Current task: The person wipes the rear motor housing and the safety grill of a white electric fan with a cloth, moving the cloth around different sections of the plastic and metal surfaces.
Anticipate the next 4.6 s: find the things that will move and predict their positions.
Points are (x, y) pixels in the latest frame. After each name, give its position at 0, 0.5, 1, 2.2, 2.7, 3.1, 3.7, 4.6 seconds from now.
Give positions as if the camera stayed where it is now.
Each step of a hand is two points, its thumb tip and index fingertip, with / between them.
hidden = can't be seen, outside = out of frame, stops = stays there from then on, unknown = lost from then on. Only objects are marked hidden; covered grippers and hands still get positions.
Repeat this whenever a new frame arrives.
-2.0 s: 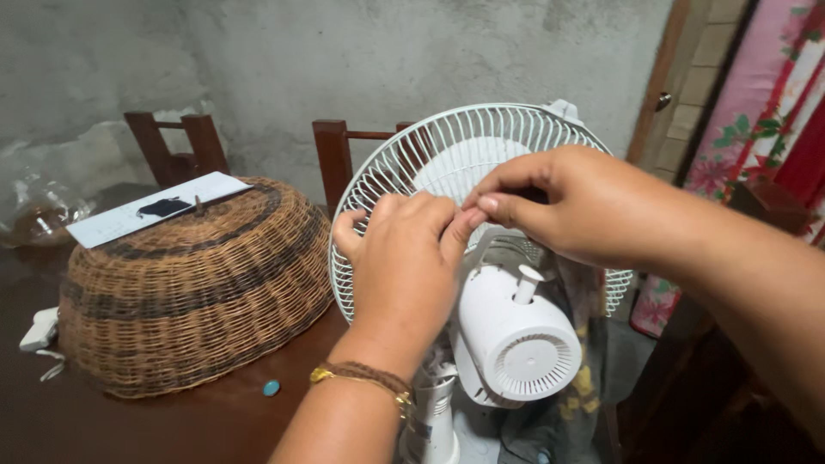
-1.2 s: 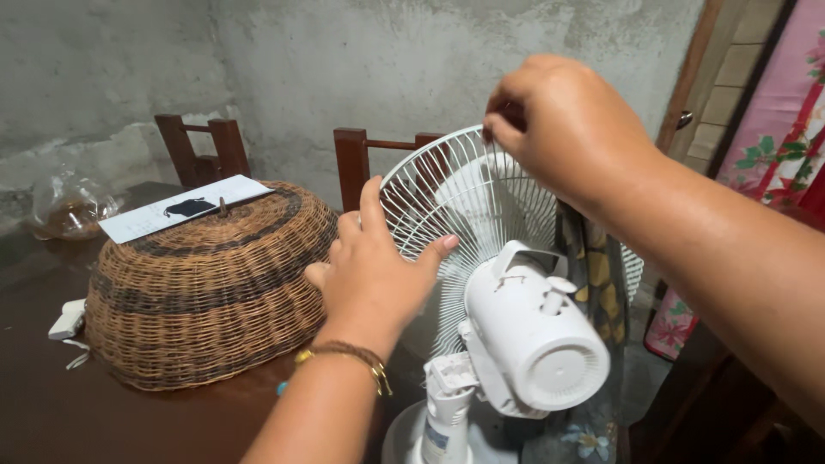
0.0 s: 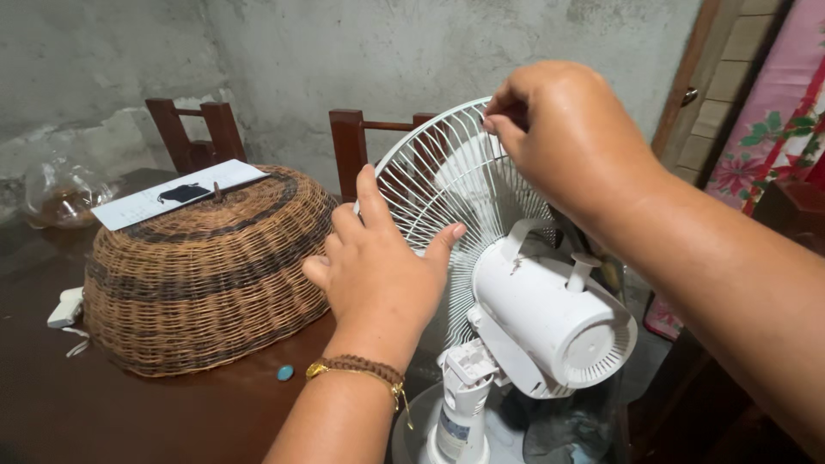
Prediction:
floral cloth with pink edge: (601, 268) (603, 282) (607, 254) (623, 363) (615, 385) (646, 374) (615, 275) (573, 409)
left hand: (458, 235)/(359, 165) (460, 238)/(362, 163) (456, 239)/(356, 168) (520, 231)/(509, 240) (523, 278)/(517, 267) (488, 308)/(467, 286) (474, 234)/(418, 118) (470, 238)/(417, 133)
right hand: (487, 121)/(496, 115) (503, 161)/(512, 154) (498, 110)/(490, 102) (535, 210)/(522, 213) (557, 232)/(552, 231) (610, 223)/(609, 228) (499, 114)/(501, 98) (506, 158)/(509, 150)

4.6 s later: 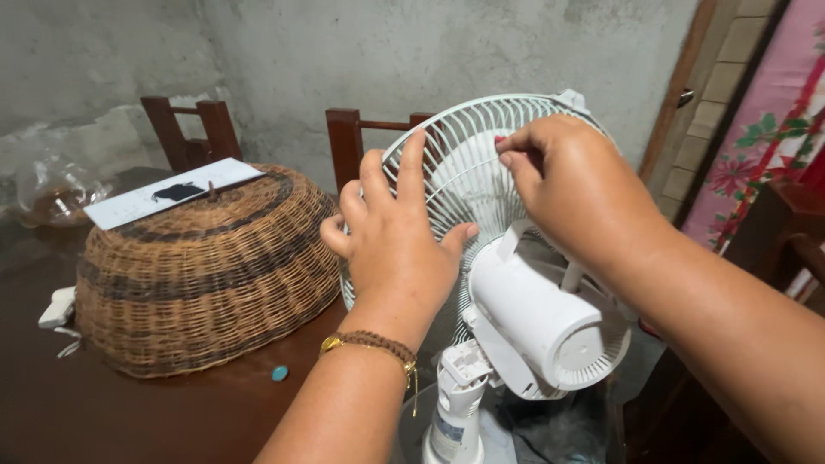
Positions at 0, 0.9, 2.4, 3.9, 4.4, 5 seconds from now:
floral cloth with pink edge: (574, 406) (597, 395) (608, 287) (580, 233) (565, 415) (564, 416)
left hand: (470, 237)/(417, 132) (466, 245)/(415, 135) (464, 223)/(434, 184) (463, 230)/(386, 137) stops
right hand: (506, 156)/(509, 148) (492, 211)/(503, 208) (488, 142)/(490, 127) (449, 119)/(456, 104) (478, 172)/(497, 178) (497, 198)/(508, 194)

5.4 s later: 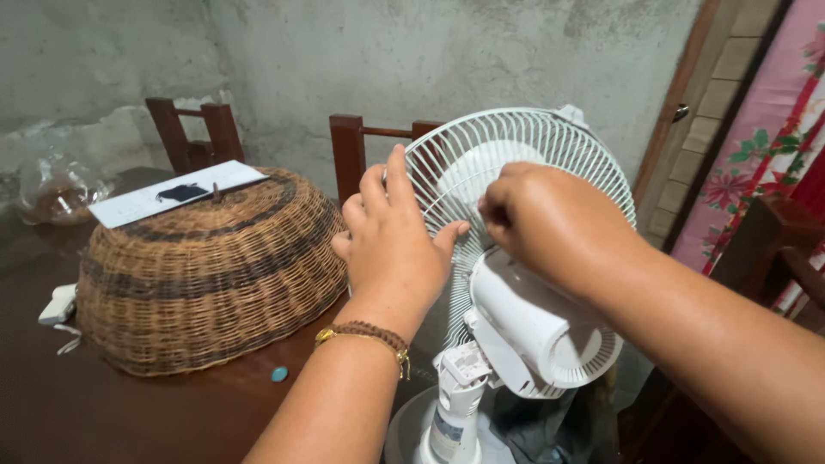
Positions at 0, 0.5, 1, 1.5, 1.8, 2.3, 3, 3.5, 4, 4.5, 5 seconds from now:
floral cloth with pink edge: (554, 412) (586, 397) (618, 308) (628, 306) (618, 301) (623, 345) (621, 371) (576, 420) (657, 354) (639, 342) (646, 334)
left hand: (462, 232)/(394, 142) (457, 233)/(394, 142) (516, 212)/(493, 229) (476, 239)/(458, 259) (473, 251)/(452, 228) (493, 247)/(467, 191) (525, 290)/(510, 264) (578, 326)/(537, 283) (674, 337)/(614, 283) (621, 279)/(604, 282) (628, 287)/(615, 286)
right hand: (492, 231)/(493, 220) (510, 219)/(502, 224) (517, 196)/(512, 214) (574, 170)/(556, 177) (534, 174)/(533, 163) (548, 187)/(546, 176) (598, 238)/(588, 232) (577, 301)/(577, 267) (669, 257)/(628, 238) (690, 249)/(664, 243) (646, 227)/(608, 218)

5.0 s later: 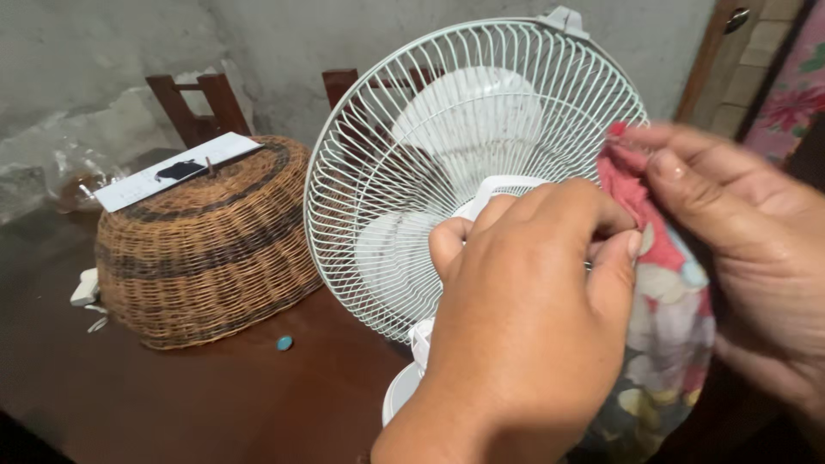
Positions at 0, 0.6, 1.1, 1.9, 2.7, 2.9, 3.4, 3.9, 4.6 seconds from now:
floral cloth with pink edge: (664, 303) (620, 320) (631, 284) (608, 344) (623, 345) (632, 336) (629, 230) (620, 255) (612, 222)
left hand: (632, 245)/(617, 244) (554, 145)/(542, 161) (461, 169)/(397, 83) (450, 179)/(436, 117) (542, 297)/(590, 251) (556, 268)/(617, 212) (429, 41)/outside (459, 153)/(415, 7) (458, 161)/(409, 28)
right hand: (672, 165)/(624, 158) (580, 152)/(565, 127) (558, 75)/(574, 77) (511, 161)/(518, 159) (530, 170)/(532, 172) (527, 159)/(527, 170) (506, 12)/outside (489, 97)/(488, 81) (476, 80)/(481, 63)

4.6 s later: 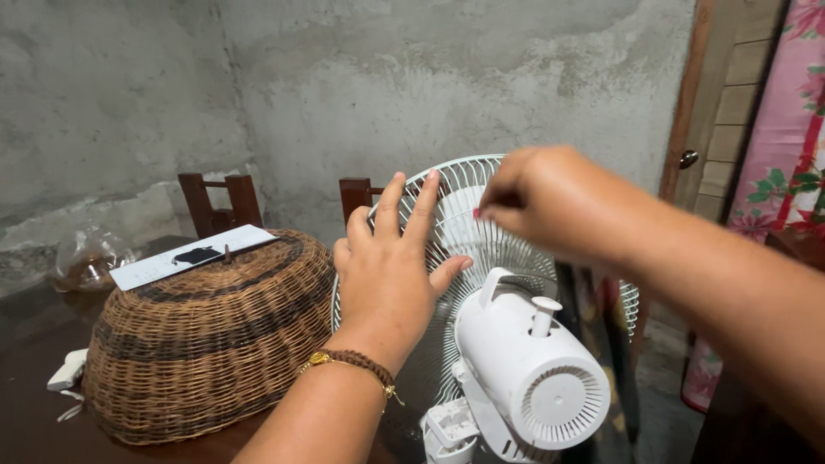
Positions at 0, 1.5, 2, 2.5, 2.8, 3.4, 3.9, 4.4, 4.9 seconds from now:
floral cloth with pink edge: (593, 322) (579, 295) (583, 313) (597, 342) (571, 293) (573, 299) (596, 344) (591, 323) (613, 310)
left hand: (467, 266)/(435, 170) (465, 267)/(411, 170) (451, 210)/(408, 152) (459, 268)/(404, 171) (459, 267)/(401, 174) (460, 265)/(404, 171) (457, 266)/(404, 173) (459, 272)/(404, 169) (459, 280)/(363, 210)
right hand: (484, 208)/(487, 197) (466, 165)/(462, 154) (457, 176)/(460, 166) (474, 207)/(458, 189) (461, 167)/(448, 162) (459, 175)/(454, 171) (472, 217)/(457, 204) (475, 215)/(480, 211) (505, 203)/(507, 193)

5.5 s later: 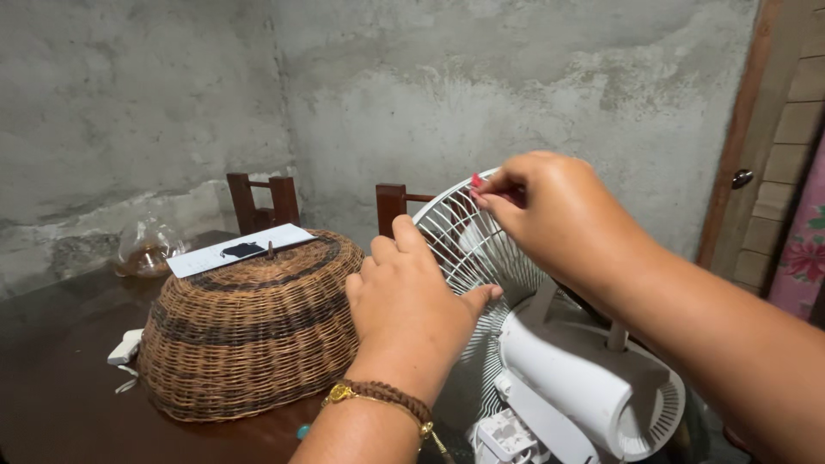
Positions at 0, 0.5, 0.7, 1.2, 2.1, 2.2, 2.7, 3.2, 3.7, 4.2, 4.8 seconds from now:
floral cloth with pink edge: (606, 320) (607, 289) (608, 293) (659, 365) (608, 281) (606, 279) (597, 265) (589, 264) (589, 242) (606, 289) (604, 282)
right hand: (482, 205)/(488, 193) (464, 171)/(470, 159) (483, 184)/(468, 171) (496, 211)/(503, 207) (472, 175)/(475, 165) (478, 177)/(480, 167) (478, 173)/(477, 171) (476, 174)/(474, 158) (495, 143)/(497, 128) (471, 181)/(472, 174) (487, 186)/(472, 185)

